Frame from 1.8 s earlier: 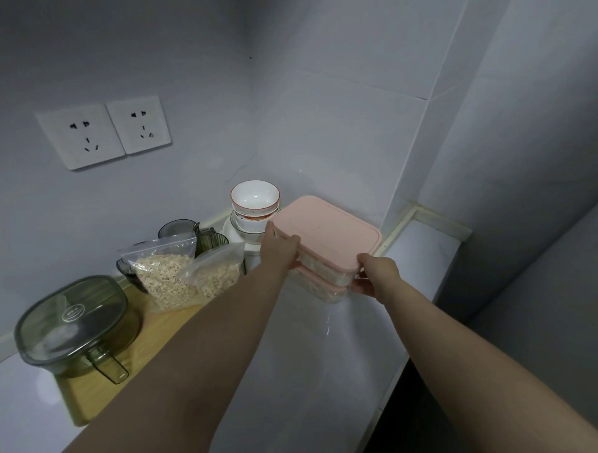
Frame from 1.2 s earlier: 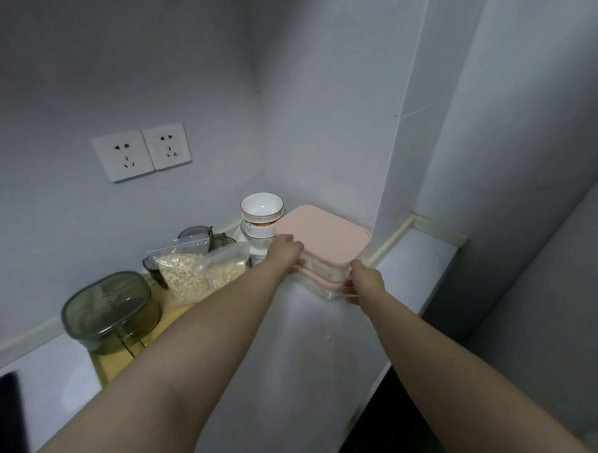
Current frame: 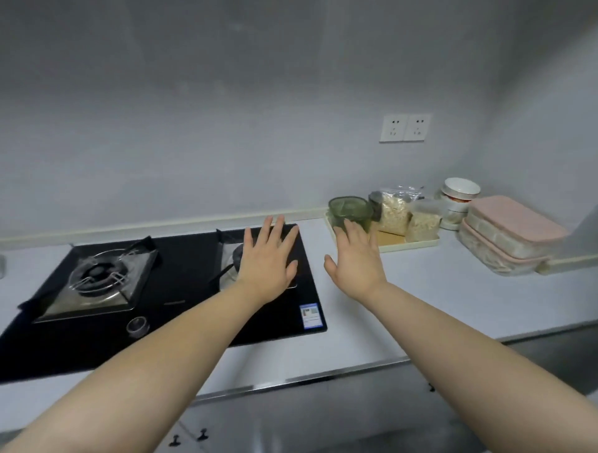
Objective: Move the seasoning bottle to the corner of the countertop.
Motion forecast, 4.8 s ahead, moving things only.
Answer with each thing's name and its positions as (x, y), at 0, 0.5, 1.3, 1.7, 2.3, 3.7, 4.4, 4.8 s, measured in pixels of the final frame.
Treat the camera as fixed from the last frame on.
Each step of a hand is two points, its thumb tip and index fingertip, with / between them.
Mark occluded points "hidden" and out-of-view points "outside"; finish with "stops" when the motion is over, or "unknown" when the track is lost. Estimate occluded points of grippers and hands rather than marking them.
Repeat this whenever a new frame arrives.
left hand: (297, 256)/(295, 221) (126, 288)/(111, 249) outside outside outside outside outside outside
right hand: (327, 252)/(337, 223) (156, 277)/(163, 241) outside outside outside outside outside outside

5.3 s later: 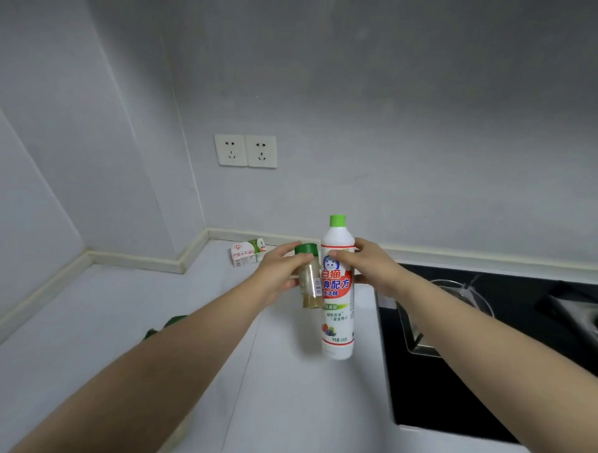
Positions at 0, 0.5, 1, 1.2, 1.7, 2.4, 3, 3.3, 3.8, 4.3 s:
white dish soap bottle with green cap: (337, 290) (511, 351) outside outside outside outside outside outside outside outside
small seasoning bottle with dark green lid: (309, 276) (467, 320) outside outside outside outside outside outside outside outside
left hand: (312, 258)/(305, 243) (486, 300)/(480, 289) outside outside outside outside outside outside outside outside
right hand: (328, 254)/(332, 248) (521, 299)/(516, 297) outside outside outside outside outside outside outside outside

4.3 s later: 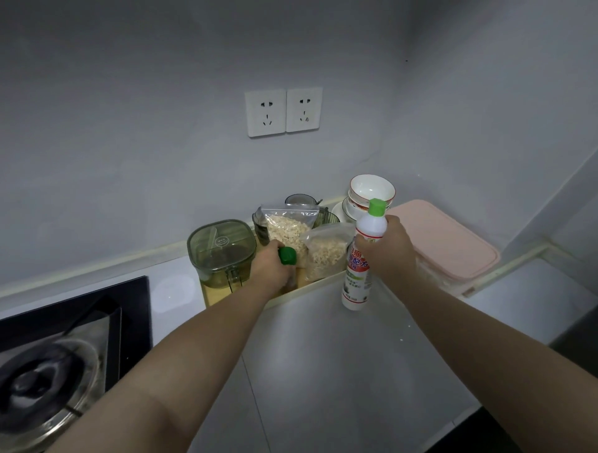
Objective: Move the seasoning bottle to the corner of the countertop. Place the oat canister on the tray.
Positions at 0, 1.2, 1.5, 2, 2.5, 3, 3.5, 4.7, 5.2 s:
white dish soap bottle with green cap: (363, 257) (399, 276) (391, 273) (362, 250) (367, 248) (381, 219) stops
left hand: (292, 269)/(285, 248) (388, 313)/(388, 283) (393, 299)/(387, 275) (381, 271)/(368, 253) (368, 272)/(358, 257) (286, 299)/(287, 256) outside unknown
right hand: (357, 236)/(376, 224) (404, 262)/(426, 245) (401, 265)/(419, 238) (424, 257)/(426, 240) (419, 270)/(416, 261) (334, 289)/(336, 259) outside unknown

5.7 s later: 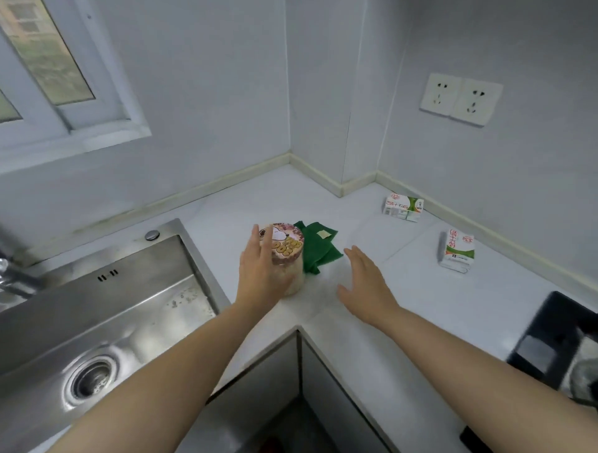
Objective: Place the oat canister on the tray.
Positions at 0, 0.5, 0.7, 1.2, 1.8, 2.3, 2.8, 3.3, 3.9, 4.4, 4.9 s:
clear oat canister with cartoon lid: (284, 259) (281, 256) (280, 253) (267, 212) (263, 205) (279, 210) (360, 250) outside hidden hidden hidden
green cloth: (318, 246) (318, 246) (318, 246) (318, 246) (306, 245) (329, 240) (415, 272) outside hidden hidden hidden
left hand: (295, 266)/(268, 226) (284, 282)/(273, 244) (284, 278)/(273, 241) (270, 206)/(268, 200) (261, 193)/(266, 198) (278, 194)/(289, 204) (362, 231)/(368, 236) outside unknown
right hand: (340, 285)/(346, 248) (308, 274)/(293, 245) (308, 268)/(291, 241) (301, 220)/(285, 202) (294, 259)/(293, 234) (320, 241)/(331, 231) (414, 260)/(412, 252) outside unknown

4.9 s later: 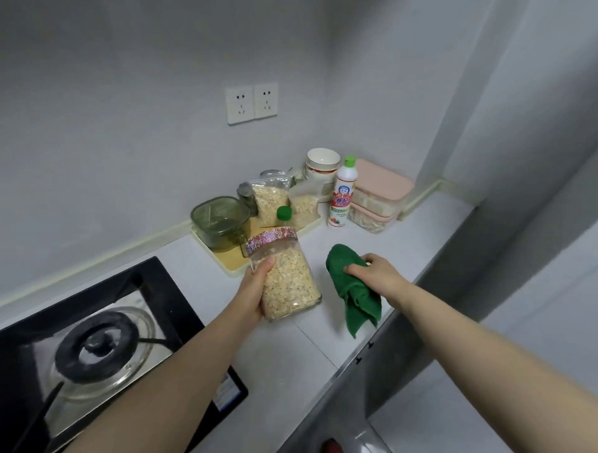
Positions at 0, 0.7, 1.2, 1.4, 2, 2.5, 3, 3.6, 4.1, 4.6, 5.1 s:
small seasoning bottle with dark green lid: (284, 218) (284, 218) (284, 218) (285, 221) (293, 215) (295, 206) (296, 179) stops
clear oat canister with cartoon lid: (283, 274) (285, 253) (263, 246) (251, 242) (256, 232) (244, 231) (248, 221) (271, 219) stops
green cloth: (354, 287) (374, 245) (370, 232) stops
left hand: (275, 257)/(275, 257) (288, 233)/(284, 236) (265, 224)/(260, 228) (252, 222)/(246, 225) (259, 212)/(247, 216) (245, 209)/(236, 214) (250, 202)/(239, 202) (285, 218)/(263, 197) (278, 226)/(251, 197) (273, 224)/(249, 194) (271, 222)/(249, 192)
right hand: (342, 266)/(349, 266) (357, 251)/(364, 231) (317, 217)/(317, 216) (288, 220)/(281, 201) (292, 217)/(288, 206) (288, 212)/(288, 204) (285, 203)/(274, 196) (283, 232)/(281, 197) (280, 236)/(279, 207) (275, 233)/(279, 204) (274, 234)/(280, 198)

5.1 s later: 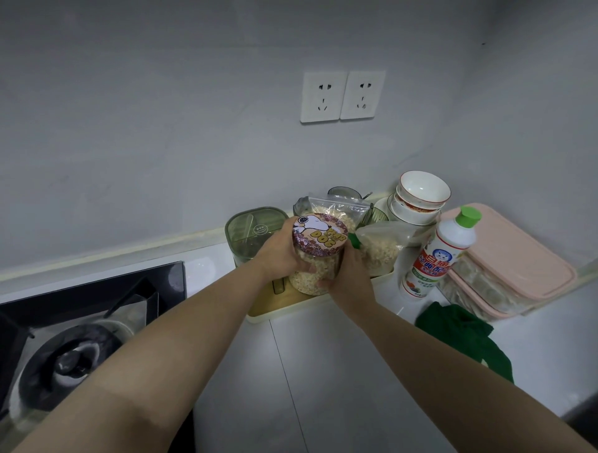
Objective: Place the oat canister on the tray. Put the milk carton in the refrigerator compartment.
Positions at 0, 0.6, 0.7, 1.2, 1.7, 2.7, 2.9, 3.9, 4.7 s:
left hand: (316, 270)/(302, 218) (315, 277)/(300, 224) (312, 277)/(299, 225) (309, 271)/(297, 219) (299, 275)/(296, 230) unknown
right hand: (318, 283)/(342, 236) (319, 285)/(342, 242) (322, 279)/(342, 238) (327, 264)/(334, 230) (334, 287)/(337, 246) outside unknown

